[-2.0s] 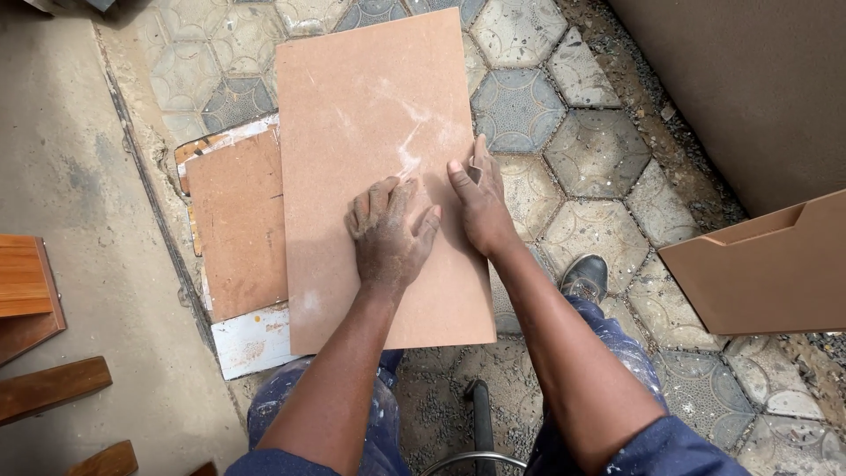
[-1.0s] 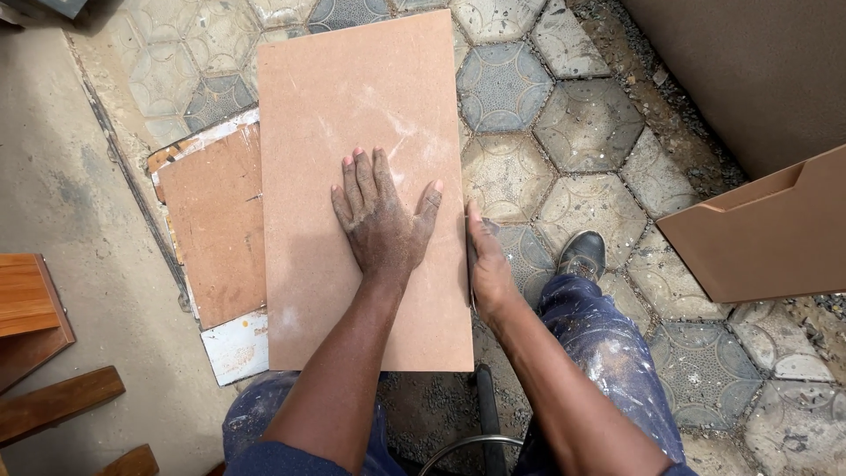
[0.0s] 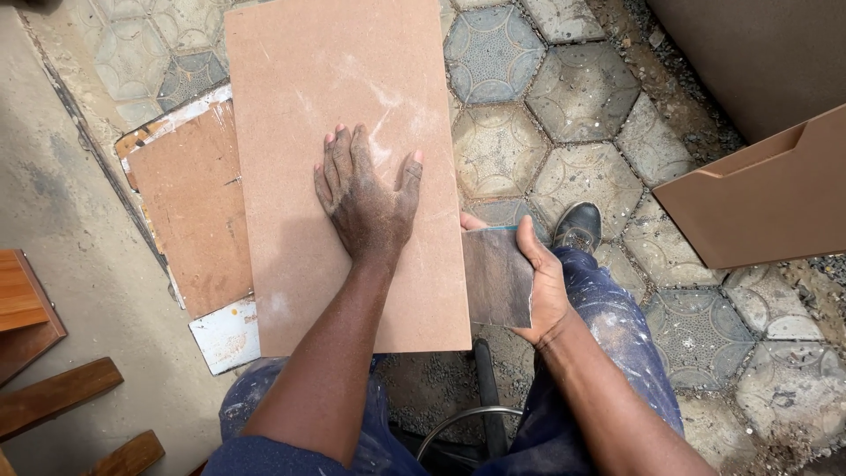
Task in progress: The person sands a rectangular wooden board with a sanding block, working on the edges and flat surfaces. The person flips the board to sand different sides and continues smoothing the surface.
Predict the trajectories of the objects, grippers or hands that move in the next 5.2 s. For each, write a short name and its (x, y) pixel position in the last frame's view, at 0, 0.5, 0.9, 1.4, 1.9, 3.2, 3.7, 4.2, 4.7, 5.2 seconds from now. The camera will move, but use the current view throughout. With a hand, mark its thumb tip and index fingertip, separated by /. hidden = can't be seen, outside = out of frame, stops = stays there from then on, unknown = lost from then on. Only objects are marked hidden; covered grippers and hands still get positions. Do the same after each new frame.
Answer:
sandpaper-wrapped sanding block: (497, 275) (483, 321) (437, 162) (470, 278) (484, 317) (483, 241) (471, 231) (471, 240) (470, 192) (473, 190)
left hand: (419, 155)/(361, 129) (411, 153)/(361, 129) (349, 166)/(376, 151) (400, 162)/(382, 148) (428, 166)/(373, 123) (422, 164)/(376, 127) (425, 167)/(376, 126) (425, 166)/(376, 127) (437, 175)/(382, 129) (437, 173)/(376, 125)
right hand: (524, 218)/(458, 219) (485, 274)/(465, 245) (405, 160)/(443, 102) (460, 275)/(480, 226) (479, 315)/(465, 287) (478, 216)/(486, 204) (458, 207)/(459, 232) (457, 234)/(458, 220) (461, 177)/(460, 190) (466, 155)/(449, 160)

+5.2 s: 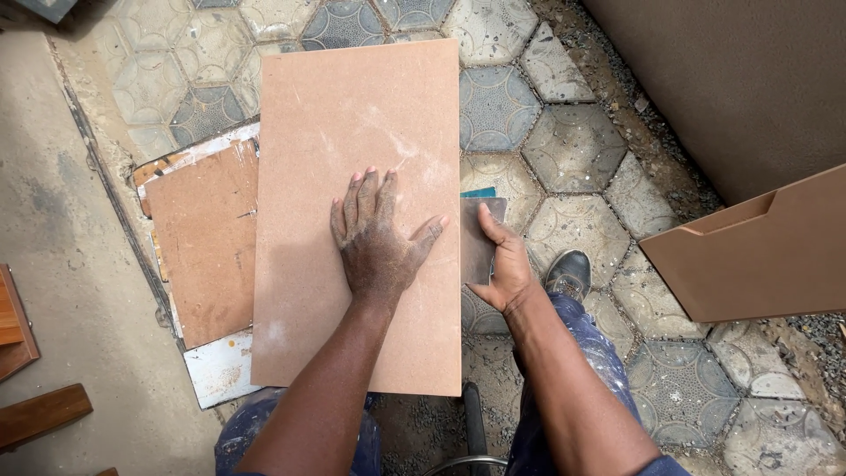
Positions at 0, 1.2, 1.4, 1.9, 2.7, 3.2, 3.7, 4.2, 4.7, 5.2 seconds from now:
rectangular light-brown wooden board: (358, 217) (349, 237) (349, 236) (351, 225) (354, 228) (359, 222) (355, 222) (354, 220) (360, 220) (364, 224)
sandpaper-wrapped sanding block: (478, 238) (418, 312) (414, 213) (467, 269) (462, 323) (494, 358) (462, 241) (465, 239) (475, 319) (491, 343)
left hand: (446, 221)/(393, 174) (373, 248)/(382, 209) (372, 248)/(383, 211) (436, 248)/(392, 199) (447, 244)/(393, 193) (447, 233)/(394, 186) (445, 226)/(392, 182) (437, 220)/(389, 180) (431, 216)/(388, 184) (439, 303)/(403, 265)
right hand: (474, 206)/(457, 208) (407, 327)/(419, 263) (395, 225)/(422, 166) (449, 261)/(470, 231) (453, 313)/(467, 284) (523, 322)/(478, 297) (465, 224)/(448, 224) (445, 223)/(429, 236) (476, 293)/(454, 290) (497, 308)/(480, 312)

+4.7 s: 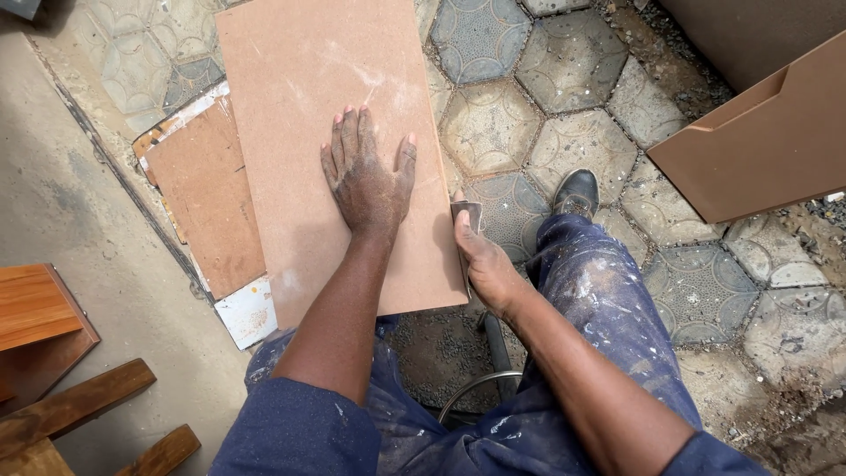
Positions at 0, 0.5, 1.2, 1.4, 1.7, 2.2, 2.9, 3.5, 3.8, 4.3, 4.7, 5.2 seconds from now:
sandpaper-wrapped sanding block: (467, 231) (487, 253) (502, 228) (491, 228) (476, 192) (468, 211) (477, 223) (467, 202) (436, 104) (440, 101) (462, 186) (465, 221)
left hand: (412, 138)/(365, 113) (430, 220)/(391, 190) (448, 190)/(402, 157) (446, 187)/(399, 154) (447, 184)/(400, 153) (444, 187)/(394, 151) (445, 181)/(393, 148) (420, 128)/(369, 116) (419, 122)/(363, 97) (415, 114)/(366, 93) (413, 115)/(357, 95) (416, 115)/(359, 96)
right hand: (461, 202)/(446, 210) (486, 217)/(474, 228) (501, 204)/(485, 206) (478, 201)/(461, 202) (468, 167)/(445, 149) (452, 213)/(435, 216) (473, 218)/(457, 221) (455, 187)/(447, 189) (420, 58)/(394, 85) (420, 95)/(407, 105) (432, 185)/(428, 204) (446, 227)/(462, 183)

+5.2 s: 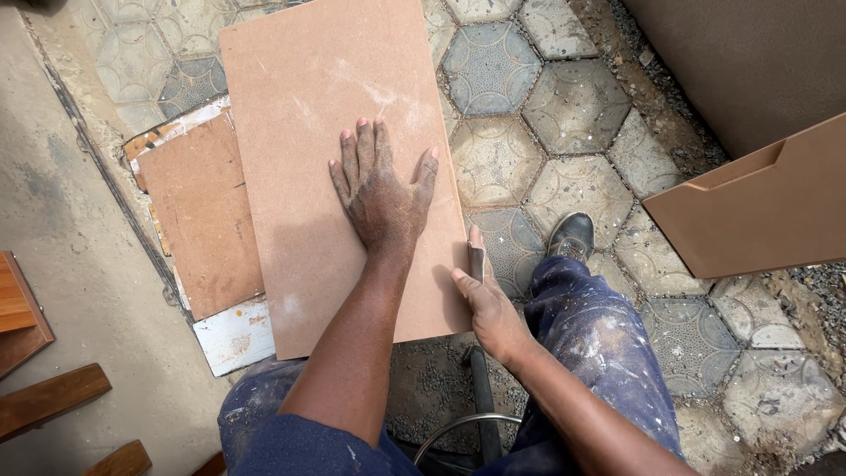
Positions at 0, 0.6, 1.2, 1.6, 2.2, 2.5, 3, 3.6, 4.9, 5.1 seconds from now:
rectangular light-brown wooden board: (348, 175) (357, 172) (359, 171) (352, 174) (352, 172) (351, 172) (353, 192) (348, 245) (353, 234) (354, 235)
sandpaper-wrapped sanding block: (476, 266) (507, 271) (484, 239) (483, 266) (466, 288) (452, 174) (452, 196) (465, 247) (459, 168) (468, 223)
left hand: (436, 152)/(379, 126) (435, 147)/(383, 123) (435, 151)/(383, 124) (436, 151)/(377, 121) (393, 156)/(383, 124) (397, 166)/(384, 127) (437, 182)/(387, 145) (429, 208)/(391, 214) (440, 166)/(388, 126) (441, 165)/(388, 126)
right hand: (457, 271)/(475, 224) (512, 252)/(483, 224) (479, 227)/(453, 236) (470, 259)/(479, 237) (447, 298)/(468, 236) (437, 172)/(466, 134) (433, 197)/(460, 155) (454, 234)/(455, 202) (464, 127)/(431, 139) (479, 178)/(449, 176)

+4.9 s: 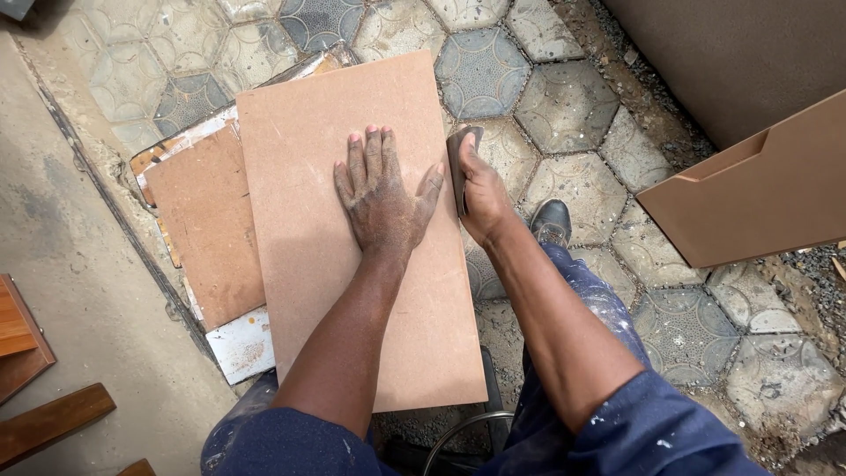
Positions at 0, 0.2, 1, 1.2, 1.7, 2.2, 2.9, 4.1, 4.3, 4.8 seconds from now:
rectangular light-brown wooden board: (358, 238) (359, 238) (368, 227) (366, 228) (364, 229) (366, 224) (367, 254) stops
sandpaper-wrapped sanding block: (459, 169) (469, 222) (469, 236) (449, 143) (477, 238) (457, 185) (469, 221) (474, 207) (498, 260) (494, 256)
left hand: (440, 168)/(388, 132) (441, 167)/(388, 132) (446, 158)/(389, 126) (434, 161)/(388, 123) (439, 156)/(387, 127) (438, 153)/(383, 127) (444, 186)/(389, 158) (447, 170)/(395, 142) (444, 164)/(394, 139) (441, 163)/(395, 138)
right hand: (462, 129)/(430, 142) (478, 178)/(449, 177) (461, 232)/(468, 200) (440, 136)/(452, 108) (468, 233)/(462, 195) (449, 178)/(451, 155) (458, 215)/(462, 180) (480, 256)/(471, 225) (504, 226)/(481, 208) (487, 230)/(469, 238)

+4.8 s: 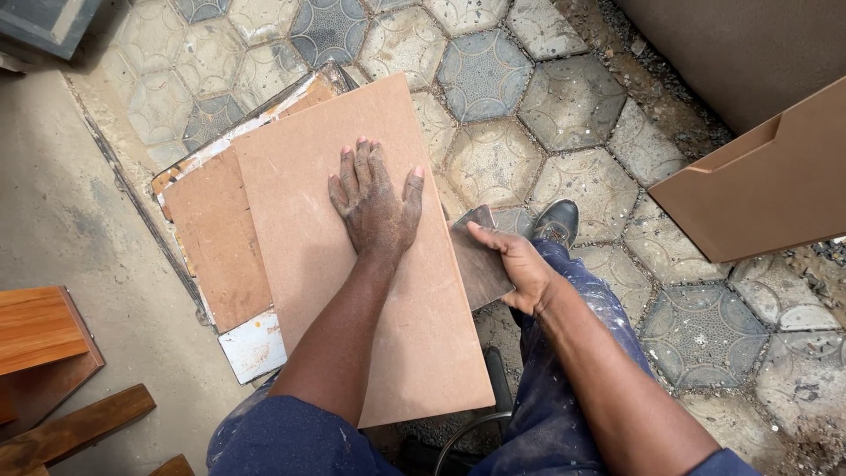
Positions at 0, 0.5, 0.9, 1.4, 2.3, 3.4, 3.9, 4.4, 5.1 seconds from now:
rectangular light-brown wooden board: (357, 259) (356, 259) (354, 261) (356, 261) (357, 262) (362, 290) (361, 286) (362, 280) (365, 279)
sandpaper-wrapped sanding block: (478, 257) (437, 239) (432, 232) (428, 200) (450, 219) (459, 187) (465, 230) (459, 179) (455, 149)
left hand: (419, 169)/(376, 147) (406, 169)/(374, 146) (402, 169)/(373, 147) (385, 171)/(373, 147) (401, 149)/(367, 117) (427, 144)/(391, 112) (420, 115)/(399, 104) stops
right hand: (470, 231)/(455, 239) (430, 251)/(432, 210) (427, 251)/(424, 209) (402, 218)/(424, 161) (436, 143)/(429, 156) (463, 150)/(460, 143) (456, 195)/(447, 197) (436, 153)/(430, 162) (437, 131)/(438, 143)

